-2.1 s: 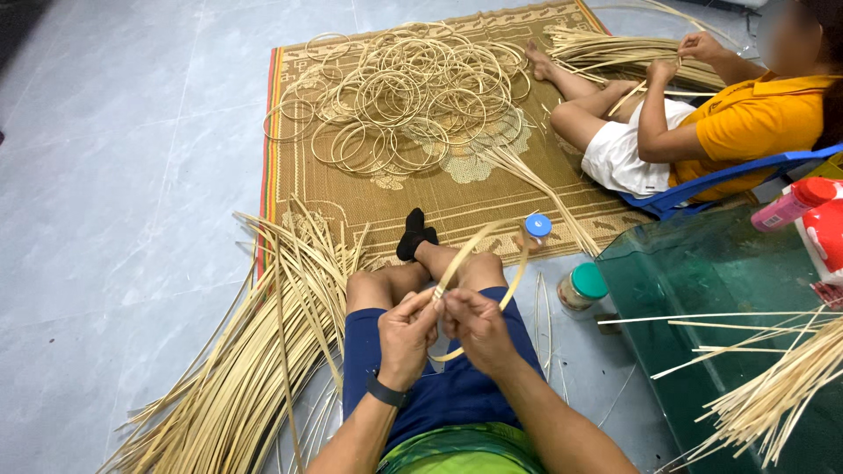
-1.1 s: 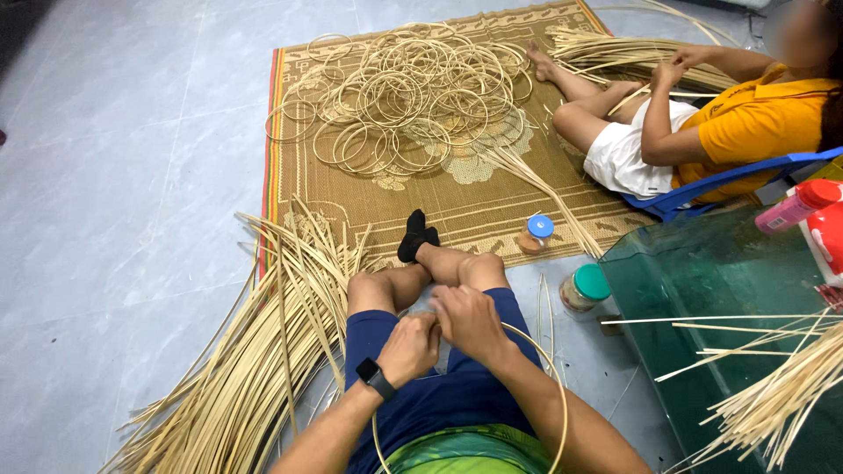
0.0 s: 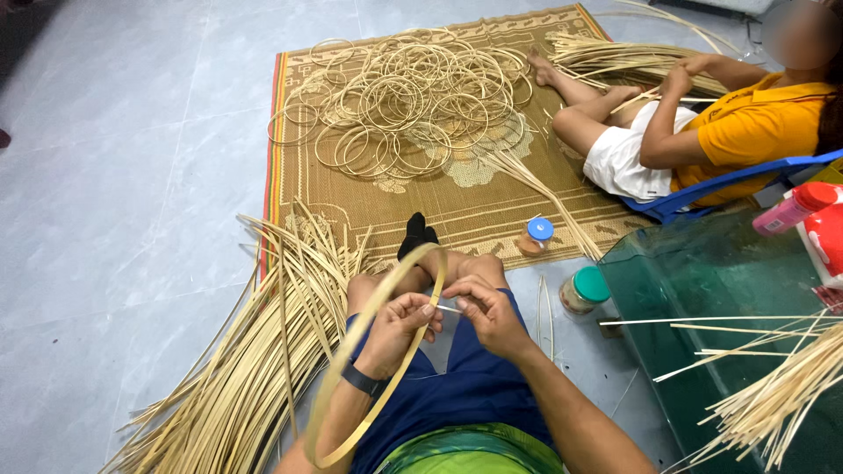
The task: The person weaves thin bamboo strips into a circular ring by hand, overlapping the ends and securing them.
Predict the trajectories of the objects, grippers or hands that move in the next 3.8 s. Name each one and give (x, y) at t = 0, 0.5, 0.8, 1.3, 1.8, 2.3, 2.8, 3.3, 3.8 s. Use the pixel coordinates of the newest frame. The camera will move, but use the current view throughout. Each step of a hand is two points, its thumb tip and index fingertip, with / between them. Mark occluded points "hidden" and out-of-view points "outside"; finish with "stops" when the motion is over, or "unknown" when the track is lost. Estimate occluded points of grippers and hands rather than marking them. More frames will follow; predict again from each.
bamboo strip ring: (377, 355) (381, 371) (371, 381) (400, 380) (416, 383) (439, 309) (457, 324) (480, 342) (474, 339)
thin bamboo binding strip: (447, 308) (442, 311) (434, 329) (431, 318) (427, 306) (423, 293) (430, 305) hidden hidden
left hand: (427, 307)/(432, 307) (437, 314)/(444, 314) (433, 307)/(439, 320) (437, 313)/(440, 329) (442, 315)/(437, 334) (406, 288)/(407, 282) (418, 304)/(422, 293) (427, 300)/(424, 299) (417, 298)/(420, 301)
right hand: (462, 301)/(449, 297) (445, 314)/(447, 313) (440, 316)/(445, 320) (448, 325)/(445, 328) (447, 338)/(449, 327) (460, 294)/(452, 312) (431, 313)/(443, 331) (427, 306)/(437, 313) (415, 303)/(423, 312)

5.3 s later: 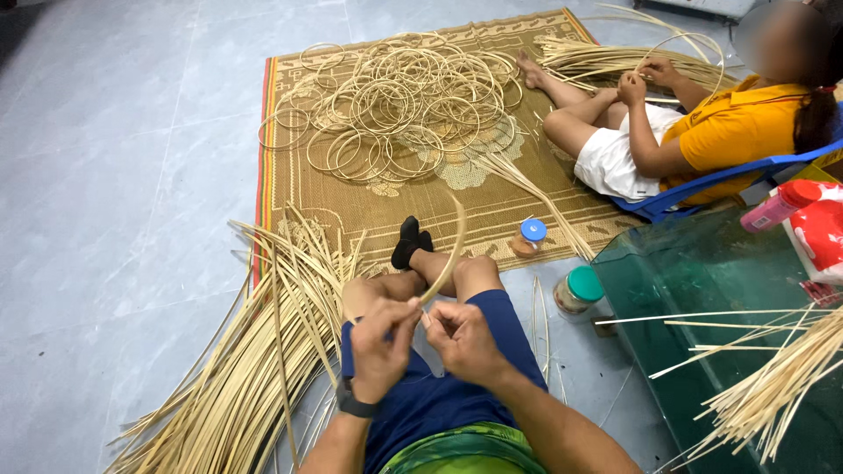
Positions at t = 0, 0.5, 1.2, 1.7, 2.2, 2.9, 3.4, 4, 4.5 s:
bamboo strip ring: (415, 276) (394, 281) (467, 361) (469, 367) (471, 359) (461, 347) (447, 326) (448, 345) (430, 331)
thin bamboo binding strip: (425, 319) (471, 305) hidden hidden hidden hidden hidden hidden hidden
left hand: (415, 315)/(413, 306) (386, 311)/(375, 300) (404, 287)/(421, 307) (404, 278)/(416, 326) (410, 299)/(415, 325) (391, 297)/(393, 327) (353, 299)/(365, 323) (369, 296)/(381, 320) (341, 304)/(352, 328)
right hand: (422, 323)/(432, 340) (451, 301)/(461, 258) (416, 318)/(438, 293) (420, 318)/(438, 306) (439, 295)/(461, 280) (475, 275)/(486, 276) (532, 284)/(505, 300) (526, 288)/(502, 309) (555, 292)/(549, 303)

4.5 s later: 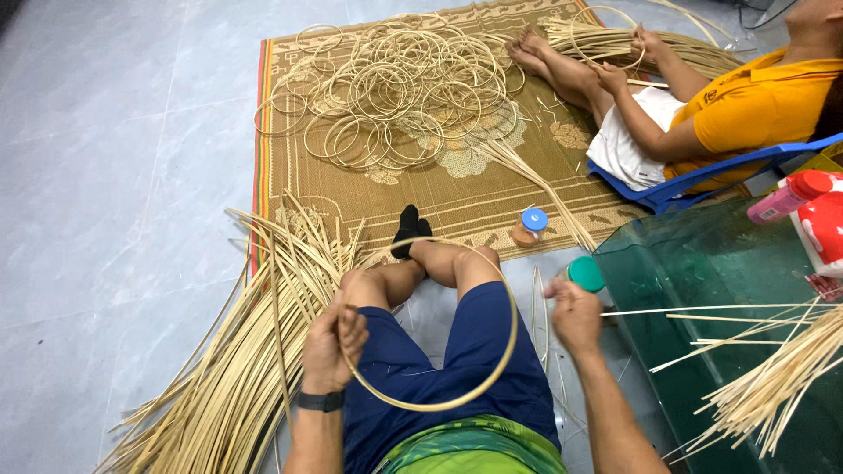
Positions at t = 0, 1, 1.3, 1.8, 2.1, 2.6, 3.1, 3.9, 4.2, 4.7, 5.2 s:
bamboo strip ring: (428, 324) (450, 318) (453, 353) (453, 354) (453, 322) (445, 307) (447, 317) (409, 300) hidden hidden hidden
left hand: (337, 296)/(349, 321) (356, 290)/(368, 311) (387, 281)/(381, 309) (400, 274)/(394, 304) (372, 288)/(388, 312) (352, 285)/(363, 306) (359, 278)/(364, 302) (327, 268)/(340, 285) (339, 325)/(327, 329) (358, 329)/(332, 335) (309, 360)/(299, 355)
right hand: (557, 283)/(550, 294) (530, 270)/(509, 290) (508, 280)/(502, 310) (507, 279)/(501, 316) (534, 272)/(525, 300) (537, 271)/(514, 288) (530, 251)/(517, 275) (469, 262)/(461, 259) (471, 224)/(463, 219) (448, 300)/(446, 294) (443, 291)/(443, 290)

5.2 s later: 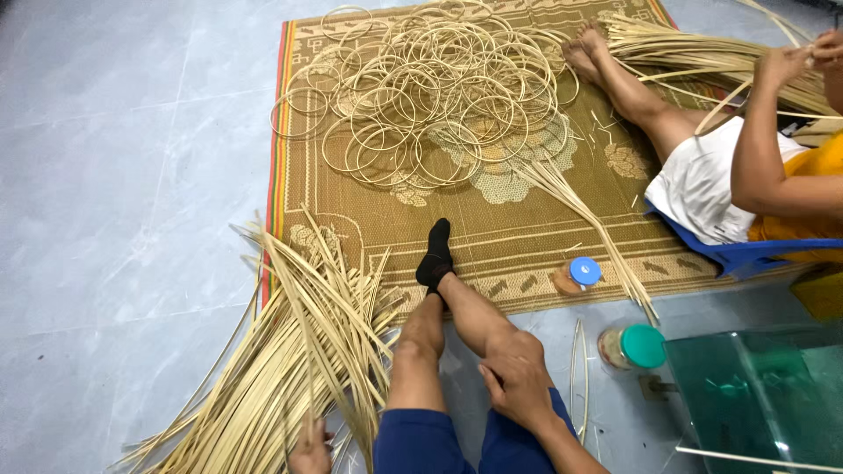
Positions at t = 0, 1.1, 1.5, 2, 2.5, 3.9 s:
flat bamboo strip: (311, 388) outside outside outside outside (507, 457)
left hand: (320, 416)/(309, 406) outside outside (385, 413)/(371, 436) (450, 397)/(451, 410) (481, 435)/(482, 452)
right hand: (483, 368)/(482, 366) (656, 295)/(638, 288) (715, 313)/(725, 290) (567, 415)/(545, 404) (518, 458)/(488, 473) (540, 428)/(550, 415)

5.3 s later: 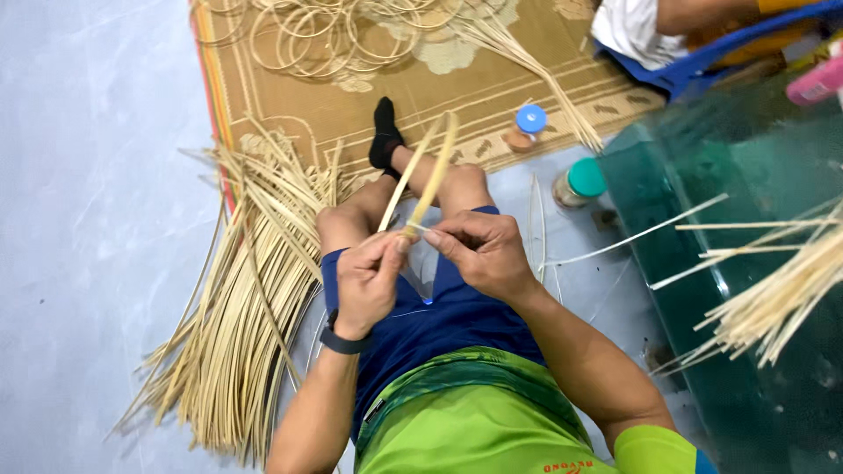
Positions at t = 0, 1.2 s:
flat bamboo strip: (419, 182) (412, 240)
thin bamboo binding strip: (580, 257) (416, 208)
left hand: (403, 241)/(413, 236) (427, 267)/(429, 273)
right hand: (430, 239)/(428, 237) (415, 253)/(421, 252)

